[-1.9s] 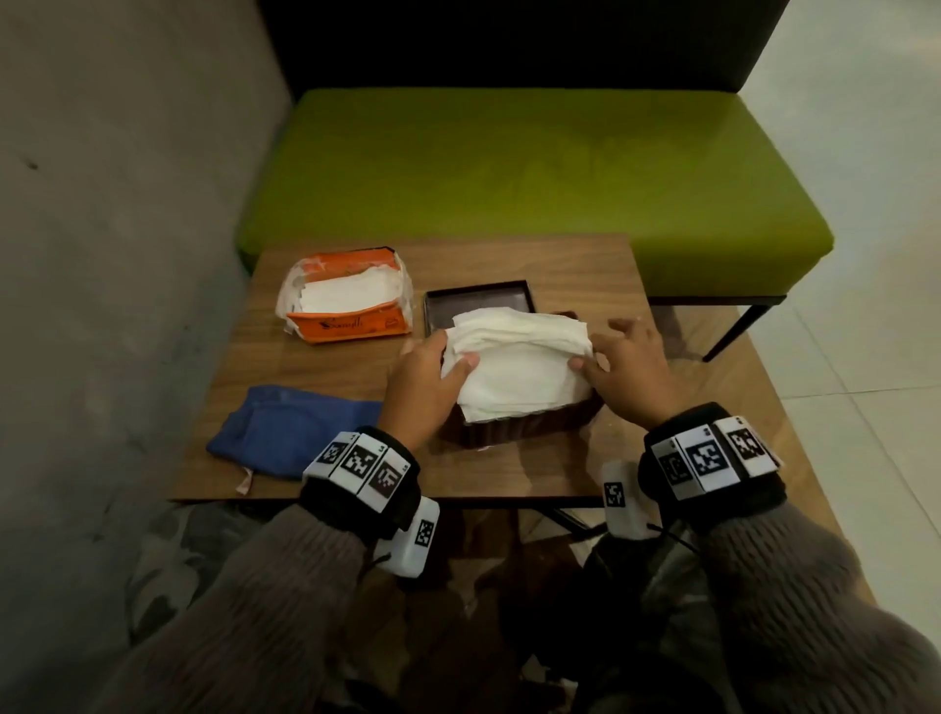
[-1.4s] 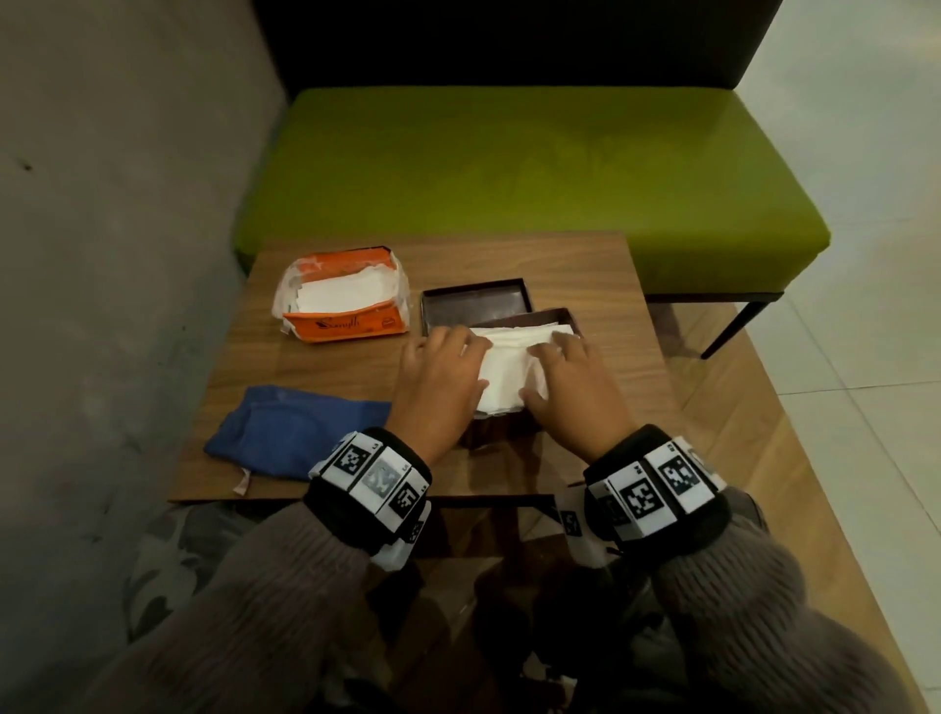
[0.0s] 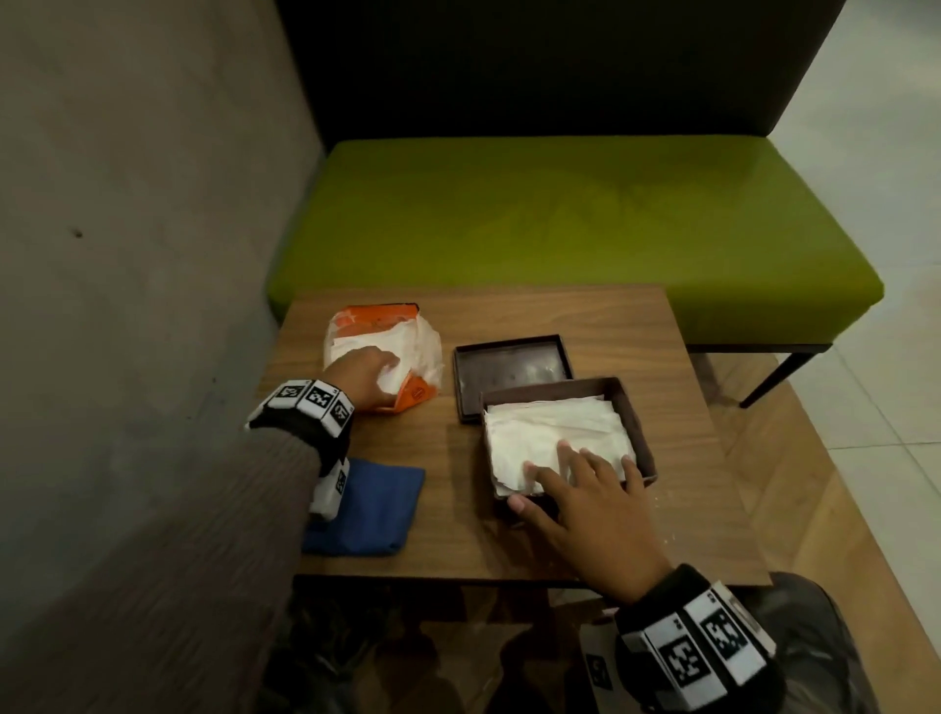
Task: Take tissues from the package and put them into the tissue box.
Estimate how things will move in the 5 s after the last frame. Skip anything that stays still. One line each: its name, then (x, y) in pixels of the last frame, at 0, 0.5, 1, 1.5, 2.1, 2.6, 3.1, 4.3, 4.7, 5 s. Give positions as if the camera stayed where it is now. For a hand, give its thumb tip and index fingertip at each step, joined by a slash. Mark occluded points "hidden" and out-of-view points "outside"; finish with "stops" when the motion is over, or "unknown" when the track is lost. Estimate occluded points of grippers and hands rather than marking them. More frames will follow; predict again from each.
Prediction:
stack of white tissues: (382, 350) (379, 347) (378, 340) (372, 342) (407, 381) (521, 581) (551, 610) (538, 596) (541, 593) (581, 493)
left hand: (394, 392)/(394, 355) (385, 370)/(391, 348) (389, 359)/(394, 331) (402, 364)/(420, 322) (400, 367)/(403, 333) (487, 521)/(508, 508) (512, 537)/(525, 512) (468, 546)/(475, 510) (473, 512)/(462, 490) (510, 475)/(507, 445)
right hand: (527, 495)/(521, 465) (515, 482)/(532, 509) (515, 479)/(530, 509) (512, 485)/(524, 491) (529, 480)/(528, 432) (539, 540)/(530, 526) (553, 578)/(533, 544) (586, 529)/(566, 496) (565, 581)/(574, 502) (632, 482)/(652, 426)

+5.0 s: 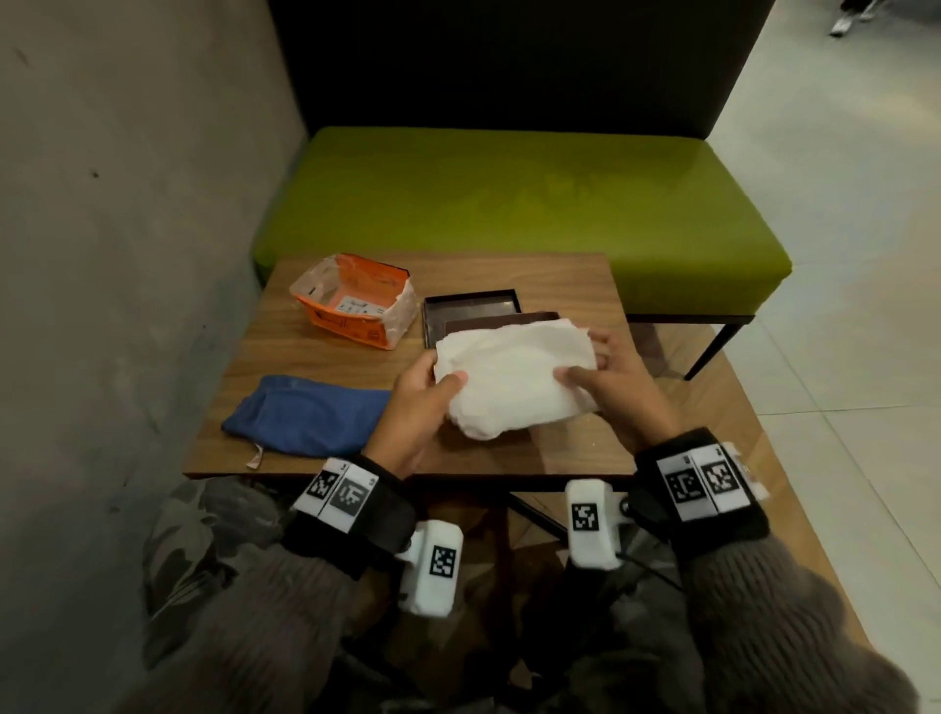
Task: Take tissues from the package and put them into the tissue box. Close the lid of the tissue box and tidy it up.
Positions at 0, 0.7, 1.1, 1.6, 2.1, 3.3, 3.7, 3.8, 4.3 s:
stack of white tissues: (516, 377) (507, 361) (508, 358) (507, 356) (506, 354) hidden hidden hidden hidden
dark brown box lid: (470, 314) (470, 314) (470, 314) (470, 314) (475, 308) (513, 358) (511, 359) (511, 358) (511, 349)
left hand: (462, 370)/(461, 349) (469, 336)/(451, 317) (468, 331)/(462, 331) (484, 346)/(487, 349) (434, 347)/(446, 339) (458, 308)/(460, 326) (455, 304)/(451, 324) (456, 301)/(450, 318) (458, 293)/(449, 306)
right hand: (556, 372)/(575, 334) (545, 344)/(561, 313) (552, 327)/(553, 323) (481, 372)/(486, 347) (478, 392)/(476, 353) (569, 325)/(577, 322) (563, 328)/(573, 326) (562, 328)/(570, 327) (559, 319)/(565, 322)

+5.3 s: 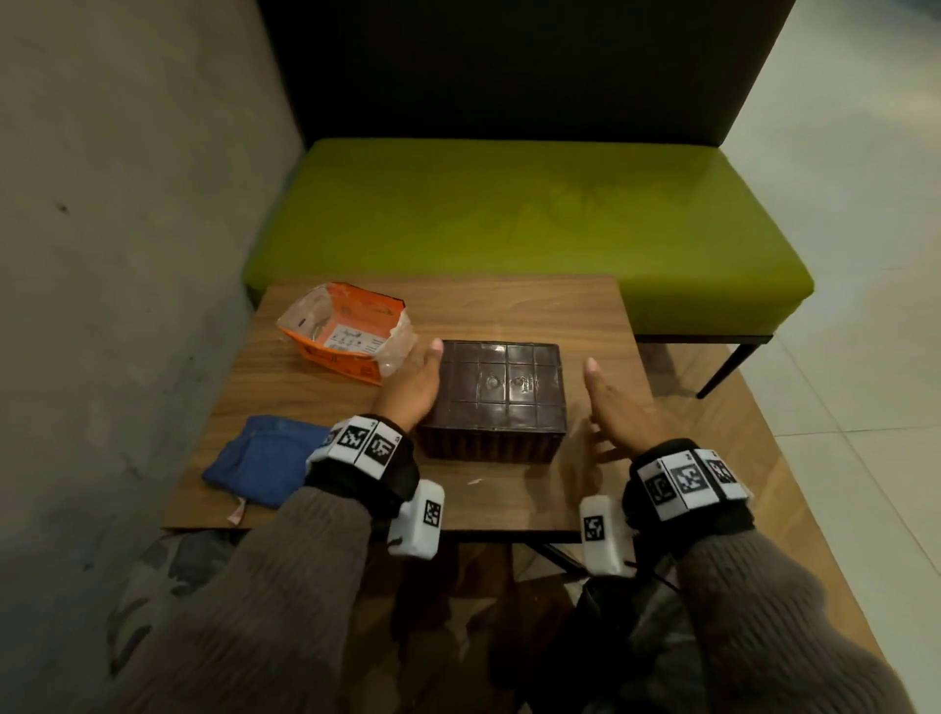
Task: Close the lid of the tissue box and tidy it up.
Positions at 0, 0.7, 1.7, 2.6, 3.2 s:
brown woven tissue box: (494, 403) (506, 395) (506, 401) (499, 374) (504, 353)
left hand: (438, 337)/(428, 350) (464, 435)/(453, 365) (506, 380)/(506, 380) (460, 403)/(462, 388) (421, 393)/(424, 363)
right hand: (587, 357)/(581, 391) (530, 435)/(566, 353) (480, 416)/(548, 342) (522, 393)/(536, 373) (542, 389)/(539, 345)

